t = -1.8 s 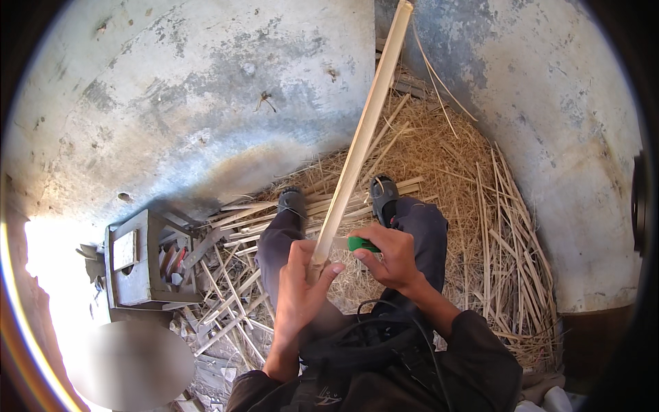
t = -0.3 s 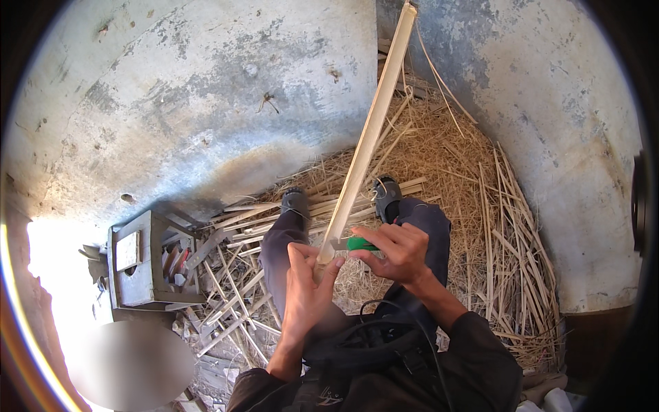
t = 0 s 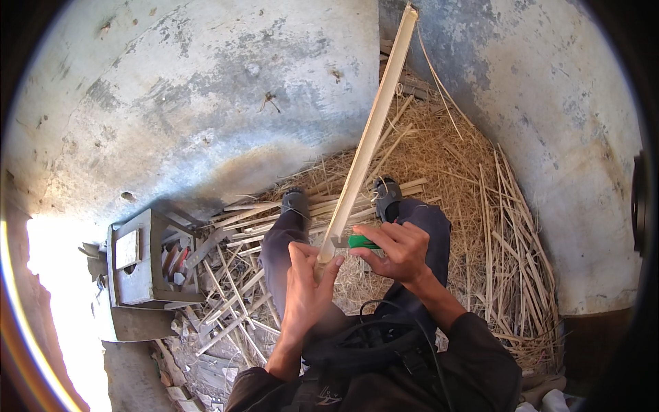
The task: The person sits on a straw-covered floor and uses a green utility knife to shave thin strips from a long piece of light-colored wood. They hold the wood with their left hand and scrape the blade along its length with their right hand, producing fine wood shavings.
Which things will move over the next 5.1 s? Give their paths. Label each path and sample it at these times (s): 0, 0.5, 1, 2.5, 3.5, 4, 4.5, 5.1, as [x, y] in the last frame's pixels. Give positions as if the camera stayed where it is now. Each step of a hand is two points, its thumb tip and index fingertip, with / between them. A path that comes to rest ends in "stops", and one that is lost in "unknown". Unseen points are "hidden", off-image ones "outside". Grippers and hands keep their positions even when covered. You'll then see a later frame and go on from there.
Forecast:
long light-colored wood slat: [366, 148] [322, 145] [362, 148] [382, 183] [378, 159] [379, 159] [376, 162] [377, 165]
green utility knife: [358, 242] [395, 218] [358, 243] [408, 192] [367, 249] stops
left hand: [338, 262]/[314, 256] [322, 258]/[317, 259] [332, 260]/[339, 270] [333, 289]/[330, 294] [335, 272]/[328, 282] [335, 270]/[332, 282] [331, 273]/[334, 284] [332, 275]/[334, 285]
right hand: [358, 240]/[366, 219] [383, 220]/[387, 210] [348, 253]/[354, 231] [388, 201]/[397, 189] [353, 262]/[362, 242] stops

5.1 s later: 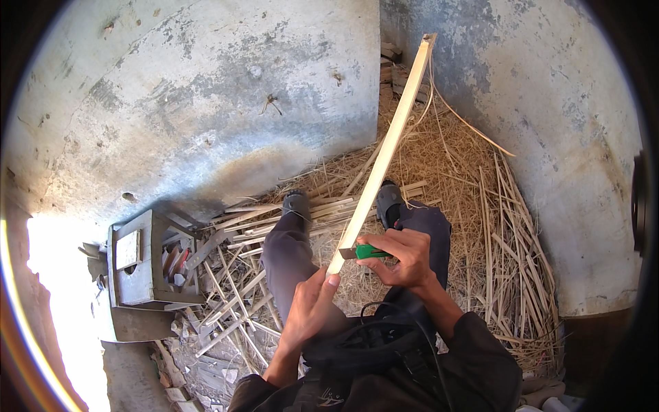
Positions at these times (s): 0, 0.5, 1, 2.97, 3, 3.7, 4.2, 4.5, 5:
long light-colored wood slat: [380, 167] [380, 169] [375, 172] [371, 208] [371, 208] [332, 181] [321, 166] [337, 161] [356, 149]
green utility knife: [366, 251] [366, 252] [365, 251] [431, 135] [431, 135] [432, 152] [471, 166] [407, 218] [365, 239]
left hand: [334, 275]/[335, 286] [333, 276]/[335, 289] [330, 280]/[333, 289] [324, 303]/[326, 314] [324, 303]/[326, 312] [307, 285]/[302, 297] [299, 269]/[297, 281] [308, 264]/[313, 268] [327, 268]/[328, 268]
right hand: [356, 261]/[362, 240] [358, 261]/[363, 240] [357, 259]/[362, 239] [421, 134]/[423, 128] [421, 133]/[421, 128] [420, 154]/[419, 143] [462, 170]/[456, 161] [399, 223]/[395, 204] [355, 250]/[359, 230]

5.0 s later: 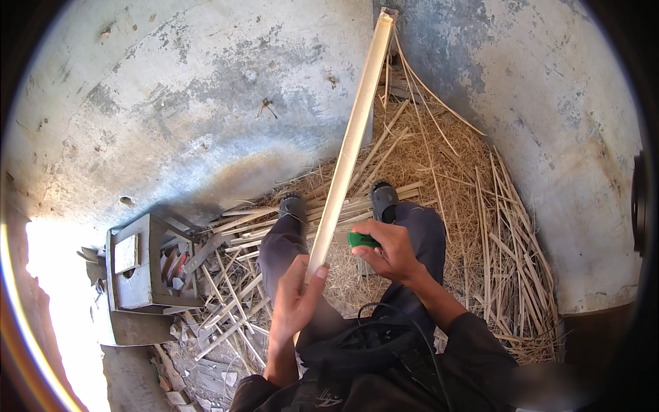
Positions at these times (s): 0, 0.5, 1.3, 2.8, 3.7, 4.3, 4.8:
long light-colored wood slat: [349, 151] [355, 150] [366, 154] [374, 147] [369, 147] [369, 148] [342, 149]
green utility knife: [359, 240] [356, 247] [351, 254] [357, 257] [355, 255] [358, 248] [369, 244]
left hand: [322, 269]/[324, 270] [326, 268]/[335, 274] [334, 272]/[327, 274] [320, 261]/[333, 280] [315, 264]/[331, 280] [313, 265]/[327, 285] [301, 266]/[315, 289]
right hand: [350, 251]/[353, 231] [347, 260]/[352, 239] [345, 264]/[350, 243] [347, 268]/[353, 247] [346, 266]/[353, 243] [360, 245]/[367, 227] [356, 251]/[362, 235]

